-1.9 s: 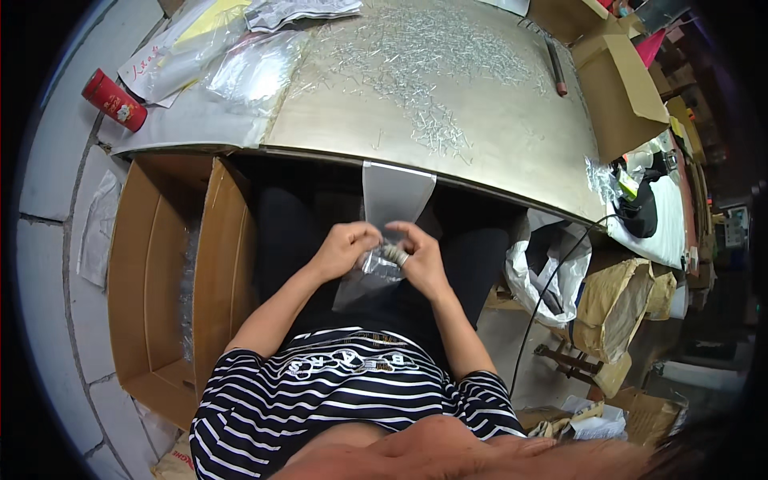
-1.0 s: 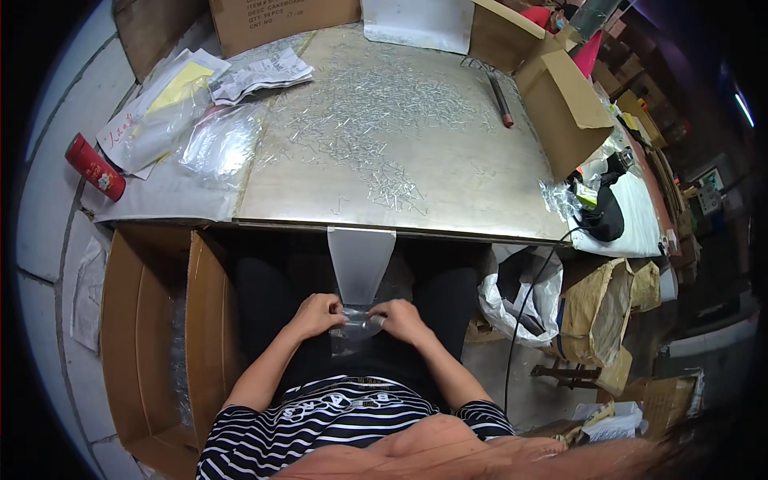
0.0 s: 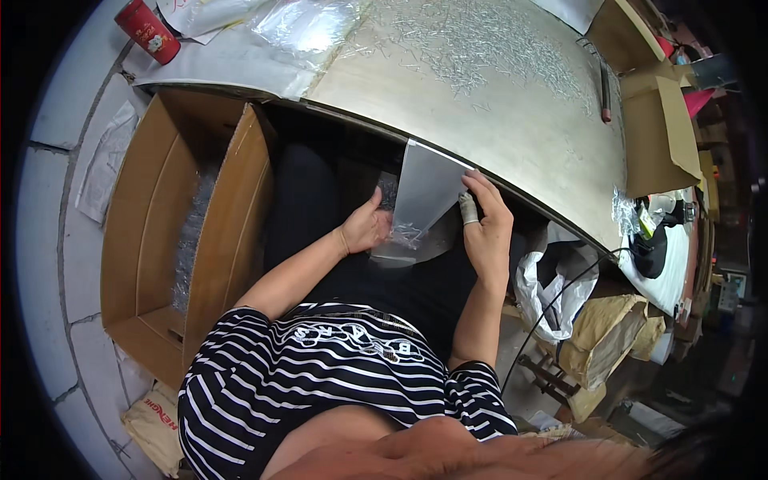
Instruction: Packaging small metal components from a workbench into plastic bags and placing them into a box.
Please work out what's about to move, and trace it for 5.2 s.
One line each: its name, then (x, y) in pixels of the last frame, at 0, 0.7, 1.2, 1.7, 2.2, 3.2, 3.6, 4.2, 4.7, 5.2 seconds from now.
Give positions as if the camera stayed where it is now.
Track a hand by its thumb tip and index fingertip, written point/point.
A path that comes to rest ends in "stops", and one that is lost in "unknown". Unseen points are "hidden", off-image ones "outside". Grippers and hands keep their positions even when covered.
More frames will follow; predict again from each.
small clear plastic bag: (400, 244) (396, 254) (409, 255) (396, 255) (402, 250) (564, 214) (619, 218) stops
small clear plastic bag: hidden hidden hidden hidden hidden (431, 259) (445, 236) (416, 214) (412, 223) (405, 241)
loose small metal pins: (480, 48) (494, 49) (500, 48) (500, 48) (500, 48) (500, 48) (500, 48) (489, 37) (486, 50) (486, 50)
left hand: (380, 187)/(420, 221) (403, 249)/(411, 234) (397, 255)/(412, 235) (401, 250)/(409, 235) (411, 225)/(422, 228) (401, 229)/(398, 238) (400, 206)/(401, 214) (395, 205)/(395, 209) (406, 201)/(409, 201) (387, 233)/(385, 223)
right hand: (469, 199)/(470, 178) (471, 124)/(470, 105) (461, 189)/(463, 156) (415, 247)/(408, 228) (418, 243)/(422, 227) (579, 210)/(574, 204) (618, 223)/(620, 217) (453, 62)/(461, 45) (425, 198)/(427, 176) (436, 239)/(436, 231)

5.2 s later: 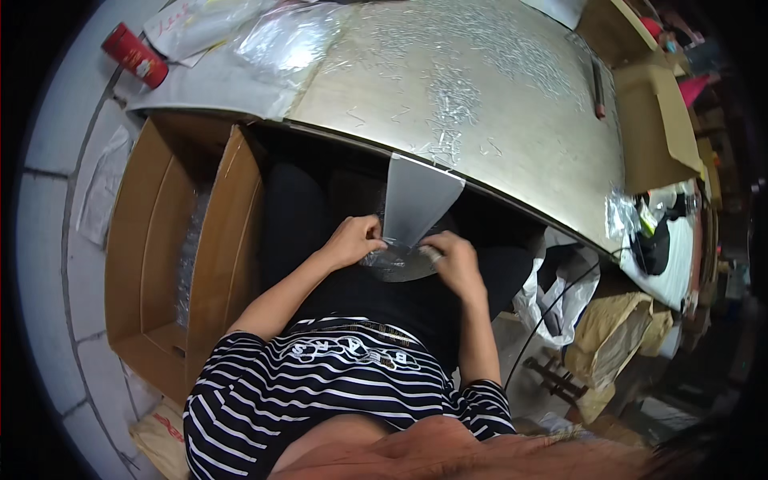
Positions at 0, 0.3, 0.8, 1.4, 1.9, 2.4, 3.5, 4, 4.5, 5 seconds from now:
small clear plastic bag: (395, 257) (398, 246) (393, 256) (396, 257) (394, 254) (404, 270) (620, 217) stops
small clear plastic bag: hidden hidden hidden hidden hidden hidden hidden (345, 82) (373, 162) (399, 224)
loose small metal pins: (468, 60) (467, 57) (468, 55) (473, 50) (473, 50) (473, 50) (473, 50) (468, 44) (488, 58) (488, 58)
left hand: (381, 247)/(378, 237) (397, 219)/(396, 205) (378, 203)/(403, 222) (384, 224)/(411, 231) (395, 268)/(404, 246) (406, 240)/(419, 252) (334, 101)/(327, 75) (363, 137)/(360, 104) (359, 140)/(354, 150) (385, 206)/(373, 223)
right hand: (429, 251)/(430, 243) (464, 135)/(464, 112) (431, 157)/(436, 129) (447, 244)/(439, 223) (414, 251)/(408, 230) (411, 256)/(413, 245) (376, 117)/(360, 97) (452, 105)/(447, 78) (450, 183)/(451, 155) (404, 226)/(411, 205)

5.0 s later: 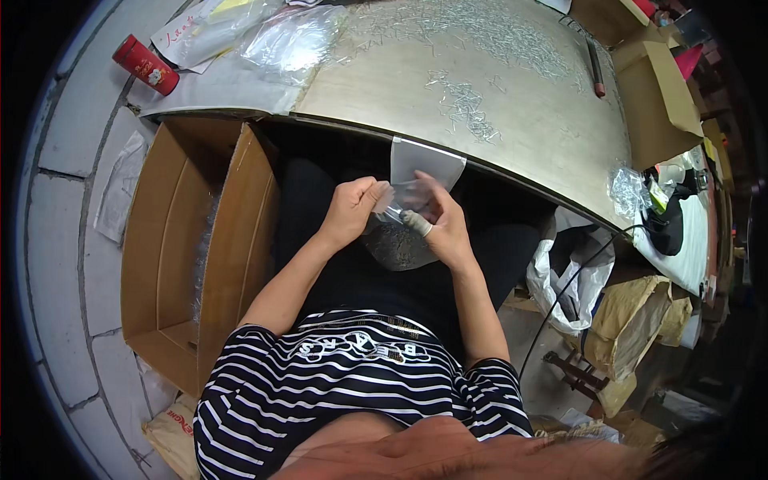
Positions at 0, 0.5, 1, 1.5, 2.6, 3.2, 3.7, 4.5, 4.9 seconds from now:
small clear plastic bag: (402, 204) (386, 261) (394, 263) (404, 227) (400, 240) (421, 228) (467, 191) (617, 179) (621, 186)
small clear plastic bag: hidden hidden hidden hidden hidden hidden (439, 247) (379, 191) (383, 178)
left hand: (387, 187)/(377, 206) (375, 198)/(388, 202) (390, 248)/(392, 246) (399, 205)/(397, 189) (406, 246)/(411, 233) (414, 220)/(423, 217) (435, 220)/(432, 223) (360, 164)/(365, 173) (366, 141)/(372, 153)
right hand: (406, 204)/(412, 184) (411, 210)/(410, 208) (399, 257)/(399, 252) (469, 104)/(475, 84) (412, 240)/(402, 224) (431, 208)/(431, 210) (506, 176)/(500, 177) (615, 161)/(621, 143) (509, 64)/(524, 55)

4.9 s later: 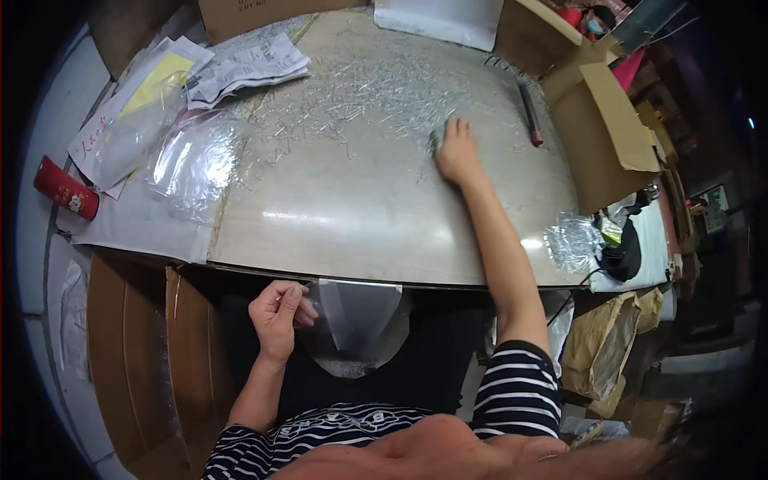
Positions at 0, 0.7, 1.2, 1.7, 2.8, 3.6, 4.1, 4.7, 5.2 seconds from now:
small clear plastic bag: (322, 322) (348, 370) (338, 387) (350, 348) (355, 348) (346, 370) (443, 317) (574, 253) (571, 251)
stack of empty clear bags: (197, 161) (197, 161) (197, 161) (197, 161) (197, 161) (197, 161) (197, 161) (197, 161) (223, 191)
loose small metal pins: (390, 106) (386, 138) (386, 138) (379, 125) (391, 128) (391, 128) (391, 128) (391, 128) (370, 109)
left hand: (295, 286)/(304, 292) (341, 345)/(344, 344) (341, 364)/(339, 361) (343, 323)/(338, 307) (331, 328)/(364, 329) (346, 346)/(362, 351) (315, 331)/(340, 328) (309, 316)/(318, 308) (282, 251)/(260, 219)
right hand: (440, 135)/(456, 120) (365, 346)/(364, 325) (361, 377)/(357, 370) (404, 219)/(395, 189) (396, 344)/(384, 327) (377, 348)/(371, 335) (458, 302)/(456, 301) (556, 232)/(564, 217) (405, 166)/(407, 141)

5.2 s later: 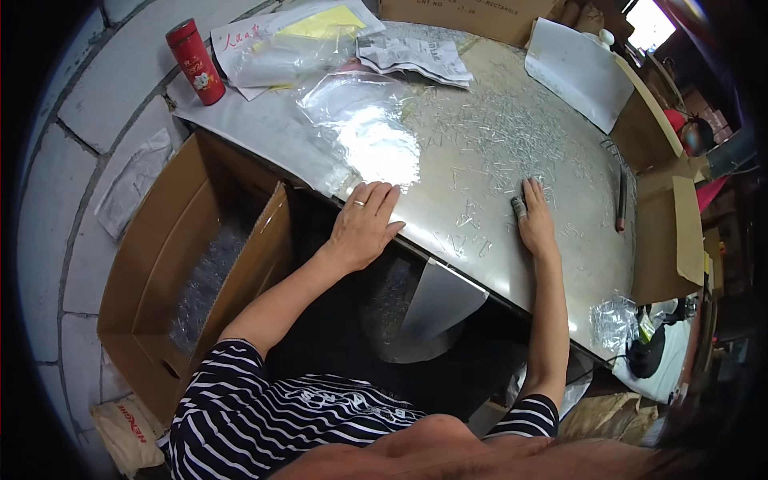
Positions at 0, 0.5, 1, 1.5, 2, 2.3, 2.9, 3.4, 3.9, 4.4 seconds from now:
small clear plastic bag: hidden hidden (381, 178) (431, 317) (421, 334) (421, 333) (388, 362) (414, 335) (407, 342) (413, 336)
loose small metal pins: (510, 144) (522, 161) (520, 171) (520, 171) (520, 171) (520, 171) (520, 171) (520, 171) (509, 155) (509, 155)
left hand: (400, 222)/(394, 187) (385, 148)/(376, 147) (373, 162)/(385, 175) (392, 284)/(407, 278) (411, 329)/(414, 282) (408, 356)/(416, 324) (393, 348)/(392, 347) (405, 323)/(402, 311) (405, 298)/(421, 314) (406, 321)/(425, 325)
right hand: (515, 202)/(523, 183) (527, 243)/(530, 222) (513, 304)/(511, 291) (432, 299)/(432, 302) (433, 319)/(429, 331) (441, 322)/(430, 333) (404, 362)/(401, 354) (532, 249)/(539, 228) (476, 243)/(491, 222) (467, 335)/(466, 317)

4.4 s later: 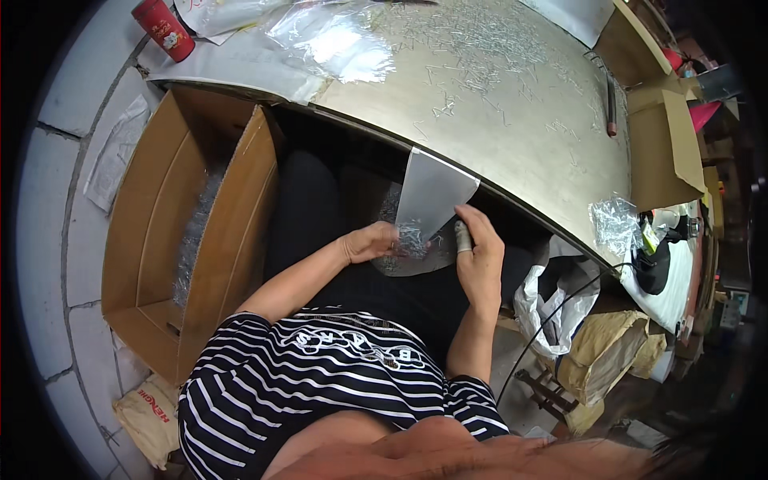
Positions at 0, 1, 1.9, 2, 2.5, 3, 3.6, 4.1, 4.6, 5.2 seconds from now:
small clear plastic bag: (410, 240) (403, 245) (605, 209) (611, 216) stops
small clear plastic bag: hidden hidden hidden hidden hidden (355, 66) (408, 215) (402, 211) (406, 249) (405, 256)
left hand: (401, 225)/(422, 229) (401, 255)/(412, 239) (402, 243)/(410, 244) (407, 243)/(415, 244) (367, 91)/(362, 78) (343, 60)/(344, 62) (383, 175)/(388, 197) (383, 186)/(384, 172) (392, 226)/(393, 229) (390, 245)/(383, 238)
right hand: (465, 228)/(461, 207) (439, 241)/(438, 225) (601, 218)/(602, 211) (609, 221)/(609, 218) (432, 107)/(423, 83) (484, 131)/(485, 105) (411, 197)/(415, 190) (418, 210)/(418, 201) (421, 232)/(410, 217) (424, 250)/(423, 246)

